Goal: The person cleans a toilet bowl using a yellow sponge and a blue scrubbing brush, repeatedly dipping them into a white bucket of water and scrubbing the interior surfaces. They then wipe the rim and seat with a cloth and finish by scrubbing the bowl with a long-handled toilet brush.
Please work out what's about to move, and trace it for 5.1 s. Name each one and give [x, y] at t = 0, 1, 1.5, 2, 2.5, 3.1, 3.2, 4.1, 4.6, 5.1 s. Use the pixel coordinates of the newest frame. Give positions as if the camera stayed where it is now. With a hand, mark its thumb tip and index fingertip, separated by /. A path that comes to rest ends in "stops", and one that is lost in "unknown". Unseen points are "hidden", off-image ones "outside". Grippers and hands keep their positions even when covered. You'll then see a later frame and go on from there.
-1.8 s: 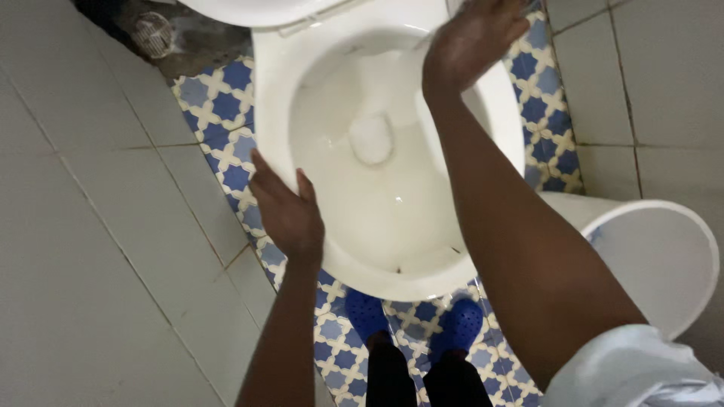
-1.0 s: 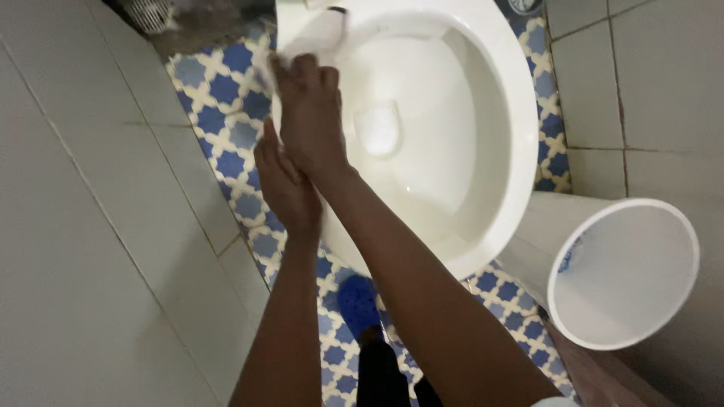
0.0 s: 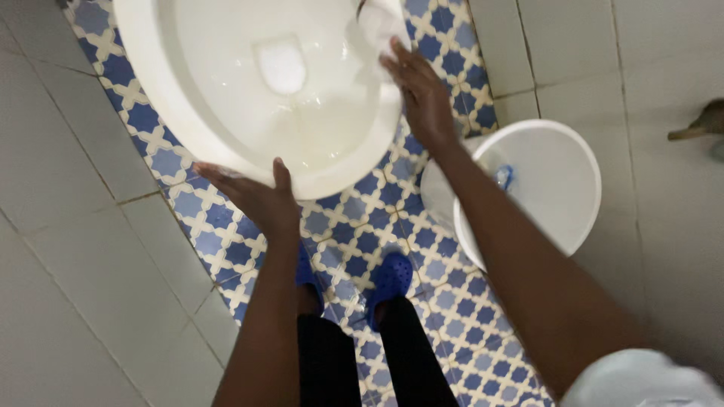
white cloth with dark trim: [379, 25] hidden hidden hidden hidden outside outside hidden [306, 211] outside
left hand: [282, 159]/[200, 170] outside/[660, 403] unknown
right hand: [401, 85]/[386, 67] outside unknown

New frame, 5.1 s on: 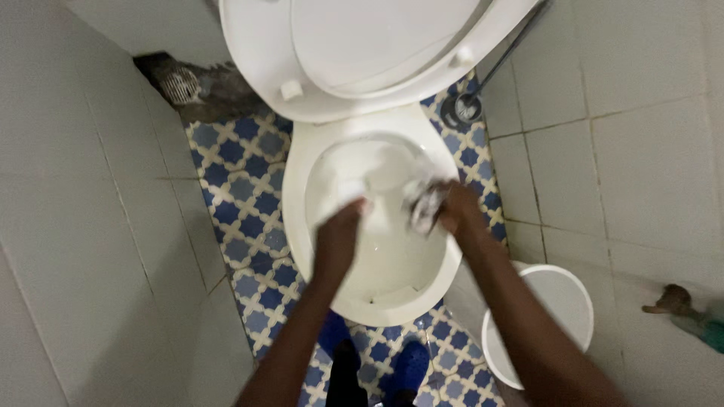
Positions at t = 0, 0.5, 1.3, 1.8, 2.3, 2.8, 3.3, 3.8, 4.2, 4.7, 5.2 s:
white cloth with dark trim: [423, 203] hidden hidden [395, 311] [432, 268] [507, 334] [482, 270] stops
yellow sponge cloth: [468, 287] [468, 287] [468, 287] [468, 287] [468, 287] [468, 287] [468, 287] [466, 286] [506, 330] [447, 272] [455, 252]
left hand: [361, 217]/[367, 203] [279, 190]/[280, 189] [341, 266]/[293, 263] [374, 293]/[333, 281] [437, 303]/[418, 276] [497, 331]/[491, 312] [499, 305]/[497, 286] [510, 314]/[501, 298] [492, 323]/[483, 302] [428, 219]/[411, 201] [410, 160]/[371, 140]
right hand: [441, 178]/[445, 172] [351, 146]/[360, 138] [444, 244]/[427, 240] [383, 325]/[382, 292] [431, 284]/[428, 264] [494, 324]/[499, 316] [463, 303]/[460, 296] [451, 299]/[454, 297] [483, 320]/[480, 325] [418, 279]/[421, 267] [432, 259]/[440, 237]

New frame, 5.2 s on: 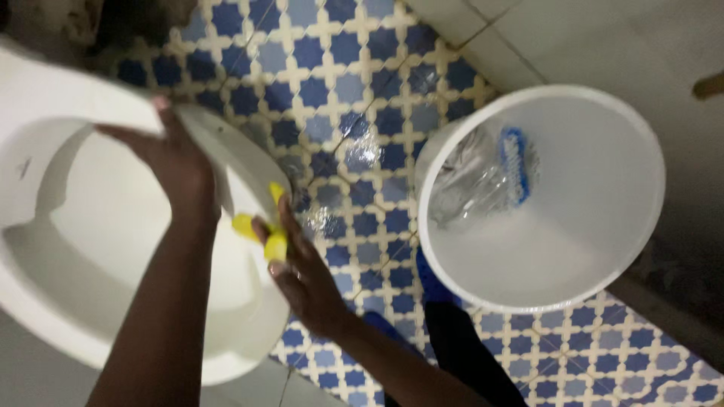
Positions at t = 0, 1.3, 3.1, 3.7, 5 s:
yellow sponge cloth: [266, 230] [214, 143] [289, 231] hidden [150, 379]
left hand: [167, 105]/[96, 127] [107, 93]/[21, 92] [228, 321]/[227, 283] [226, 315]/[224, 280] [185, 344]/[165, 343]
right hand: [265, 251]/[263, 202] [204, 139]/[185, 144] [295, 255]/[284, 224] [279, 237]/[249, 211] [281, 387]/[213, 349]

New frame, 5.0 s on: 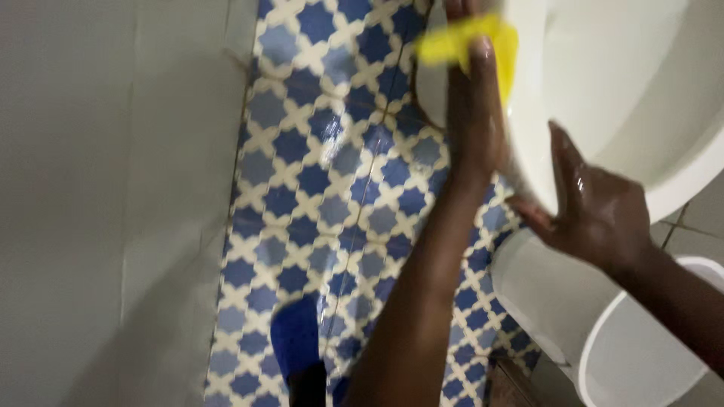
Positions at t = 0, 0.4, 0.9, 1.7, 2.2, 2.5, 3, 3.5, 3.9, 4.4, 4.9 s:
yellow sponge cloth: [475, 47] [453, 106] outside [702, 230] [625, 227] [604, 226] [570, 139] [614, 85] [650, 42] [499, 186] [608, 189]
left hand: [491, 70]/[467, 34] [427, 56]/[453, 54] outside [515, 202]/[531, 190] [649, 104]/[627, 68] [693, 117]/[682, 73] [633, 115]/[624, 92] [642, 103]/[626, 77] [652, 102]/[621, 70] [659, 102]/[640, 63] [625, 215]/[665, 190]
right hand: [510, 210]/[556, 126] [512, 207]/[548, 123] [482, 233]/[503, 161] [582, 225]/[549, 182] [504, 142]/[514, 116] [549, 206]/[567, 186] [639, 63]/[694, 62] [654, 18]/outside [699, 15]/outside [495, 190]/[493, 179] [562, 201]/[564, 193]

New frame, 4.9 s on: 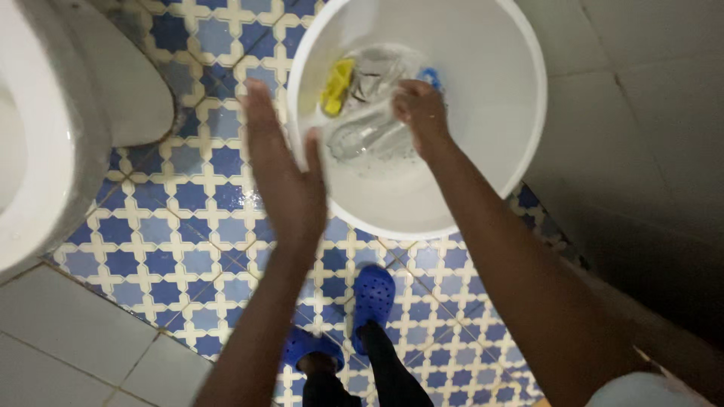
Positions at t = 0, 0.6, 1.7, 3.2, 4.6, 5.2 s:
white cloth with dark trim: [371, 81] [362, 106] outside outside outside [54, 241]
left hand: [306, 132]/[256, 91] [289, 147]/[271, 86] [39, 178]/[89, 168] outside outside outside/[45, 185]
right hand: [397, 95]/[396, 81] [379, 115]/[384, 104] [54, 173]/[125, 147] outside outside [45, 228]/[102, 218]

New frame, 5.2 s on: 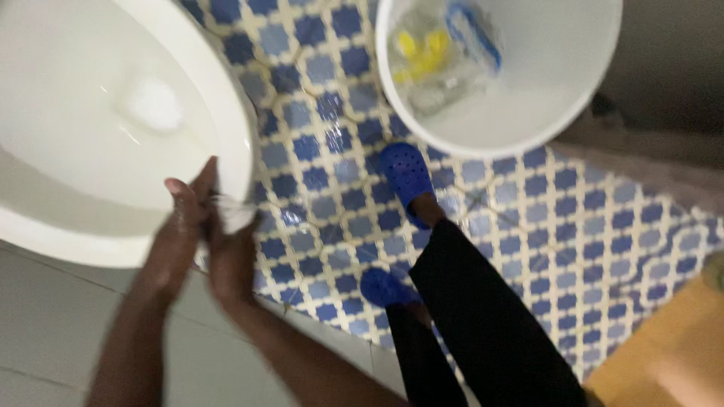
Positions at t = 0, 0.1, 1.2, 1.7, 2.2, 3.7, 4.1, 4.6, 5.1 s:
white cloth with dark trim: [232, 211] [207, 218] [242, 135] [165, 121] hidden [428, 103] [513, 28] [498, 43] [498, 43]
left hand: [171, 190]/[209, 168] [175, 201]/[199, 189] [129, 302]/[154, 269] [49, 274]/[97, 254] [58, 134]/outside outside/[433, 290] outside outside/[618, 188] outside
right hand: [219, 203]/[244, 195] [193, 229]/[207, 226] [174, 253]/[126, 240] [83, 250]/[56, 246] unknown

